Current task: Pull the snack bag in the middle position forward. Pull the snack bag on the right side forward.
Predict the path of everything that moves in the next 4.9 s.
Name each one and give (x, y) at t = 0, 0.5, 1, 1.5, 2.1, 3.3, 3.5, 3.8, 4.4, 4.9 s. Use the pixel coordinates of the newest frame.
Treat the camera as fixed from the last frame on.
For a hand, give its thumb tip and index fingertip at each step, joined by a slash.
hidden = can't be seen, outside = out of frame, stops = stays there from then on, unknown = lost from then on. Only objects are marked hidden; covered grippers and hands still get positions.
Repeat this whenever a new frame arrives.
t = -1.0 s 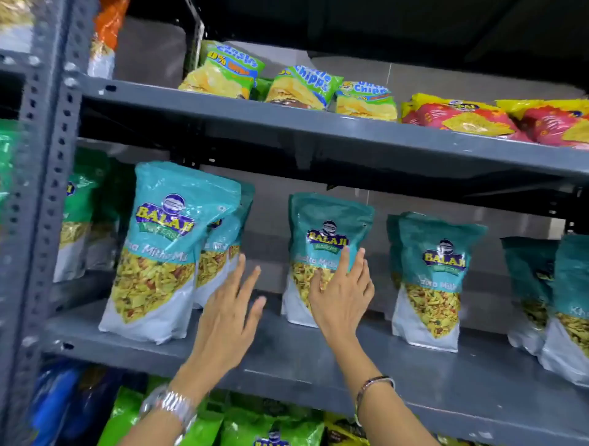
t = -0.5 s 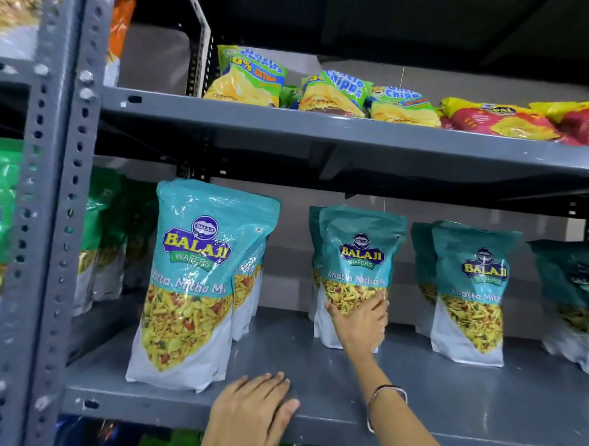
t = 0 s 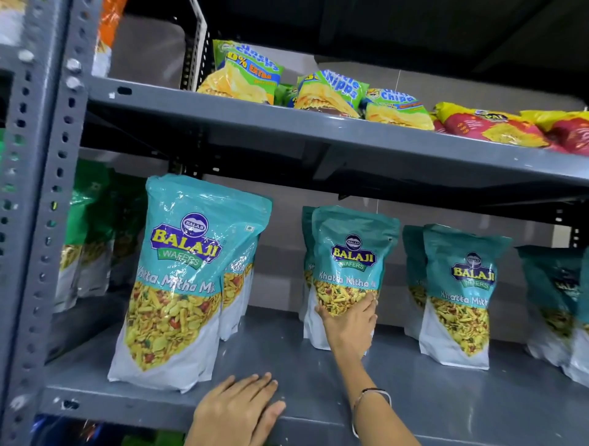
teal Balaji snack bag: (350, 278) (359, 285) (367, 294) (371, 299) stops
left hand: (280, 395)/(276, 391) (278, 397)/(274, 389) (279, 396)/(273, 388) (279, 397)/(273, 388) (286, 411)/(274, 394) (510, 443)/(494, 410) (512, 444)/(480, 416) outside/(468, 422) outside/(474, 428) outside/(471, 426)
right hand: (316, 306)/(374, 294) (321, 322)/(386, 306) (326, 338)/(400, 321) (330, 344)/(409, 325) (333, 352)/(408, 324) (544, 345)/(583, 340) (504, 336)/(539, 332) (453, 321)/(496, 312) (438, 332)/(492, 312) (445, 335)/(491, 318)

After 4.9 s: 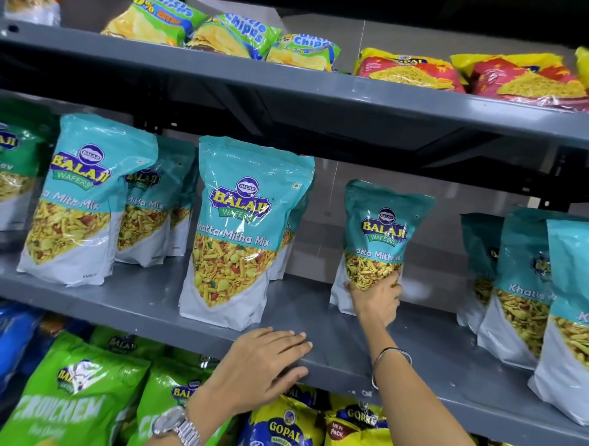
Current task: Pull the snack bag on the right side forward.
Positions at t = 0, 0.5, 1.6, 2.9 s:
teal Balaji snack bag: (378, 251) (383, 255) (397, 268) (393, 266)
right hand: (344, 284)/(397, 273) (347, 292)/(404, 282) (350, 318)/(427, 308) (346, 323)/(422, 295)

